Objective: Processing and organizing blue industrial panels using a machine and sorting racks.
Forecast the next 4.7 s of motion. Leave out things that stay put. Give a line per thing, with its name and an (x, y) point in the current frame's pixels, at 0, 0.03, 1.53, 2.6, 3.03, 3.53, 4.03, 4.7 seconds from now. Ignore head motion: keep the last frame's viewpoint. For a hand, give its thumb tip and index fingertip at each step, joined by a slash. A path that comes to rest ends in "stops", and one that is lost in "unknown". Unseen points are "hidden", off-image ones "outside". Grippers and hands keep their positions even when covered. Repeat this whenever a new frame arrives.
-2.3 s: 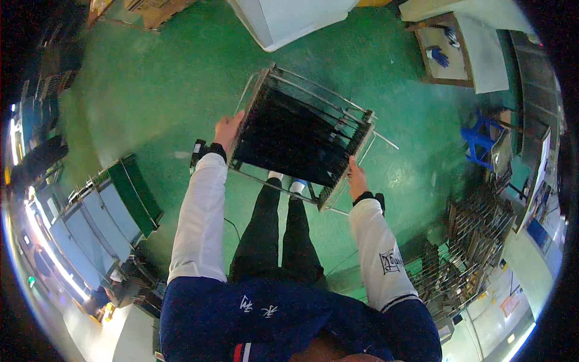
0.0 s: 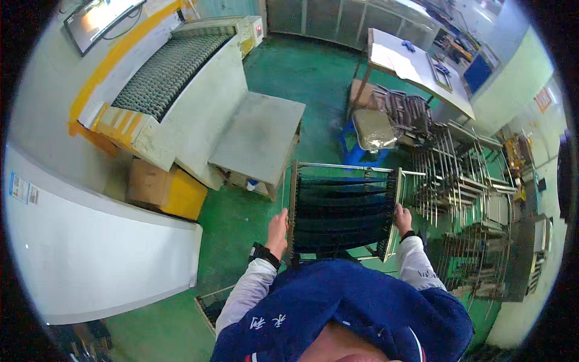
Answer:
metal slotted panel rack: (344, 215) (340, 212) (251, 116) stops
blue rectangular panel: hidden hidden hidden hidden (258, 98) (226, 61) (197, 41) (175, 39)
blue rectangular panel: hidden hidden hidden hidden (262, 132) (220, 112) (171, 104) (153, 96)
left hand: (285, 210)/(287, 219) (282, 207)/(285, 216) (225, 148)/(230, 150) (271, 164)/(271, 171) (273, 163)/(275, 167) (252, 105)/(251, 114) (178, 90)/(175, 95) (171, 86)/(158, 91)
right hand: (398, 205)/(398, 212) (395, 199)/(395, 206) (267, 84)/(274, 88) (277, 104)/(268, 105) (276, 102)/(276, 103) (246, 62)/(244, 64) (212, 40)/(210, 44) (195, 59)/(192, 53)

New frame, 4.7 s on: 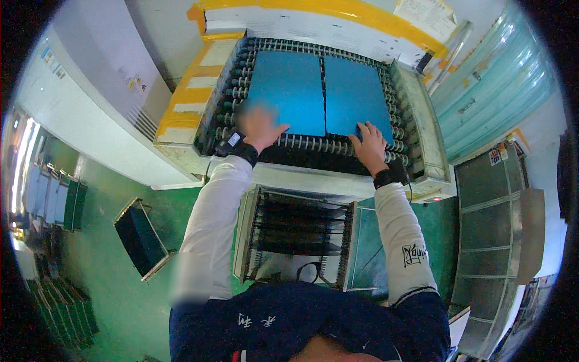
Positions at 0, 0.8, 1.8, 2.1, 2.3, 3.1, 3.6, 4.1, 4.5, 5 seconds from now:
blue rectangular panel: (356, 98) (342, 120) stops
blue rectangular panel: (288, 92) hidden (301, 54) stops
blue rectangular panel: hidden hidden hidden (282, 262) (286, 255) (289, 185) (337, 142) (355, 127) (353, 120) (353, 115)
blue rectangular panel: hidden hidden hidden (283, 256) (286, 249) (289, 183) (272, 157) (279, 132) (276, 120) (274, 116)
left hand: (286, 128)/(275, 108) (264, 182)/(262, 173) (258, 280)/(253, 272) (262, 284)/(257, 276) (259, 286)/(253, 279) (266, 249)/(271, 243) (249, 200)/(256, 198) (251, 181)/(255, 178) (249, 168)/(251, 168) (232, 168)/(234, 163)
right hand: (352, 137)/(362, 124) (322, 209)/(320, 199) (312, 264)/(305, 254) (313, 261)/(311, 257) (316, 261)/(314, 258) (337, 189)/(332, 189) (378, 143)/(378, 144) (354, 165)/(365, 149) (357, 160)/(367, 144) (358, 153)/(368, 137)

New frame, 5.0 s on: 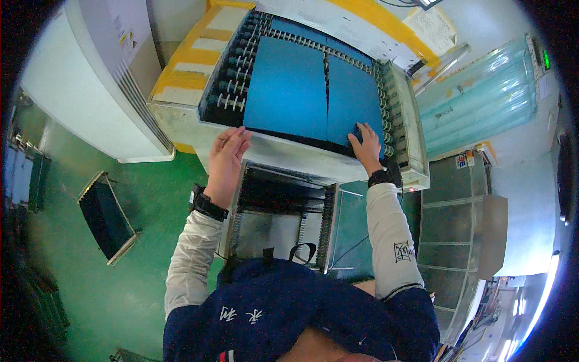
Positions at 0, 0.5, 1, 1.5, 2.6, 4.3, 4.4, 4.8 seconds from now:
blue rectangular panel: (353, 102) (367, 73) stops
blue rectangular panel: (288, 89) (288, 84) (319, 53) stops
blue rectangular panel: hidden hidden hidden (286, 230) (359, 212) (396, 162) (395, 161) (396, 152)
blue rectangular panel: hidden hidden hidden (279, 215) (326, 190) (325, 144) (325, 143) (321, 131)
left hand: (234, 136)/(236, 132) (231, 181)/(233, 175) (211, 225)/(210, 221) (230, 234)/(230, 230) (268, 238)/(265, 234) (241, 170)/(249, 171) (241, 169)/(250, 170) (241, 160)/(248, 160)
right hand: (351, 137)/(361, 124) (303, 146)/(313, 126) (295, 215)/(295, 205) (297, 228)/(295, 222) (337, 189)/(335, 190) (372, 191)/(369, 191) (372, 190)/(368, 190) (374, 183)/(371, 182)

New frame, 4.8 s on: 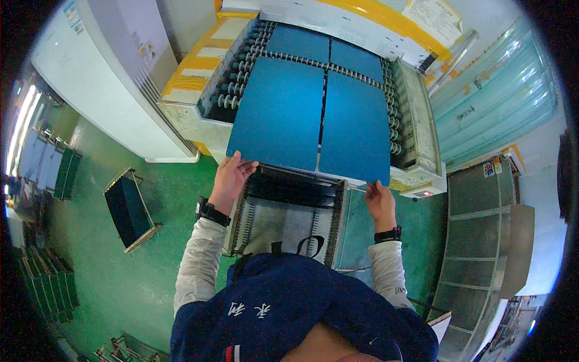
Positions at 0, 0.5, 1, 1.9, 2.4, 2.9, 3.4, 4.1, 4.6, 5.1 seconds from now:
blue rectangular panel: (355, 125) (355, 120) (357, 60) stops
blue rectangular panel: (280, 112) (283, 107) (253, 90) stops
blue rectangular panel: hidden hidden hidden (280, 206) (280, 201) (304, 160) (285, 177) (320, 162) (328, 162) (340, 152)
blue rectangular panel: hidden hidden hidden (281, 202) (280, 197) (299, 160) (280, 179) (260, 185) (263, 174) (269, 160)
left hand: (237, 152)/(244, 153) (239, 144)/(245, 146) (232, 186)/(238, 185) (240, 238)/(246, 239) (246, 232)/(249, 233) (258, 231)/(263, 229) (239, 234)/(247, 230) (233, 226)/(240, 224) (244, 215)/(248, 209) (250, 203)/(253, 196)
right hand: (381, 183)/(377, 183) (381, 175)/(376, 176) (334, 192)/(331, 193) (308, 210)/(308, 208) (313, 207)/(319, 203) (344, 179)/(342, 182) (319, 190)/(312, 188) (356, 179)/(341, 182) (344, 215)/(336, 224) (358, 205)/(349, 212)

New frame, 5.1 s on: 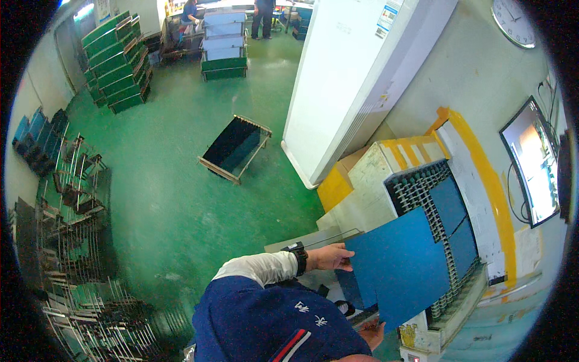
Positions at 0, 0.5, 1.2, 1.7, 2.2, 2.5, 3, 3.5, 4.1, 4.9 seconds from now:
blue rectangular panel: (413, 282) (415, 283) (414, 290) (419, 293) (425, 279) (432, 275) (443, 268) (452, 264) (457, 260) (469, 247)
blue rectangular panel: (387, 244) (391, 242) (390, 241) (398, 238) (401, 226) (413, 227) (429, 220) (439, 220) (446, 217) (450, 208)
left hand: (352, 253)/(356, 251) (357, 250)/(363, 247) (356, 244)/(360, 245) (364, 237)/(370, 238) (372, 231)/(373, 232) (377, 224)/(380, 224) (392, 229)/(392, 229) (406, 246)/(416, 233) (416, 244)/(423, 231) (294, 263)/(299, 251)
right hand: (387, 322)/(377, 321) (392, 322)/(386, 317) (392, 329)/(387, 323) (394, 333)/(386, 328) (400, 321)/(396, 318) (407, 316)/(404, 314) (414, 307)/(412, 304) (423, 285)/(433, 283) (429, 283)/(438, 281) (350, 292)/(357, 285)

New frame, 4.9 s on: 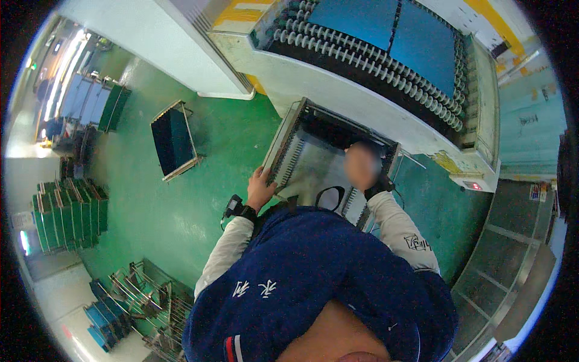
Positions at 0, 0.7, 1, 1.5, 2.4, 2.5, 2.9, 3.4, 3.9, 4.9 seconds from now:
blue rectangular panel: hidden (326, 149) (328, 143) (363, 97) (376, 91) (378, 95) (374, 92) (409, 77) (418, 69) (418, 58)
blue rectangular panel: hidden (328, 143) (332, 136) (360, 93) (332, 86) (334, 85) (329, 76) (330, 51) (339, 33) (340, 25)
left hand: (274, 184)/(268, 169) (277, 179)/(272, 167) (279, 172)/(273, 163) (304, 161)/(306, 159) (278, 132)/(287, 129) (279, 128)/(286, 127) (287, 118)/(295, 116) (284, 88)/(289, 88) (296, 61)/(301, 65) (261, 169)/(262, 169)
right hand: (347, 161)/(348, 149) (354, 162)/(354, 159) (365, 155)/(370, 156) (400, 128)/(396, 129) (414, 135)/(406, 131) (409, 156)/(401, 152) (404, 169)/(398, 165) (427, 146)/(423, 144) (438, 136)/(433, 135) (351, 145)/(355, 133)

